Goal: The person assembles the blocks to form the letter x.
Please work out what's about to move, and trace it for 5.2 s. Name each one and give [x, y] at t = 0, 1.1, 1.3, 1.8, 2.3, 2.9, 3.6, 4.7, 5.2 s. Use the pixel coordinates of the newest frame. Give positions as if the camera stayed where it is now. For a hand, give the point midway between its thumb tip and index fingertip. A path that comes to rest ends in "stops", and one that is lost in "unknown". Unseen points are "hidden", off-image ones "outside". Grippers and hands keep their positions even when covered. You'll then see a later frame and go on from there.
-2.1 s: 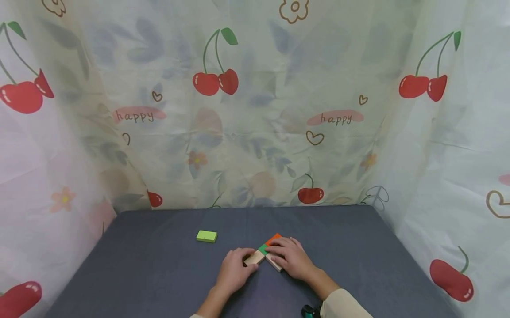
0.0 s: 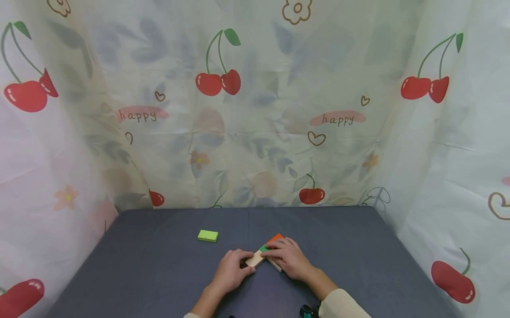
left hand: [255, 258] [253, 259] [252, 258] [241, 248] [233, 244] [227, 241] [219, 237] [218, 237] [215, 236]

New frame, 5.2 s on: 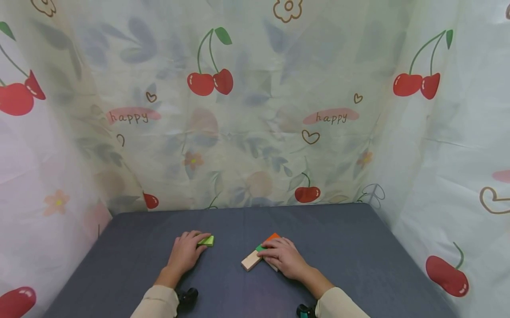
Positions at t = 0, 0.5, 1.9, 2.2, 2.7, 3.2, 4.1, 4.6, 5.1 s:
lime green rectangular block: [206, 240] [207, 240] [212, 240] [215, 239] [221, 237] [227, 240] [238, 243] [240, 243] [245, 244]
left hand: [211, 237] [211, 237] [216, 238] [218, 237] [223, 235] [229, 237] [240, 241] [242, 241] [246, 241]

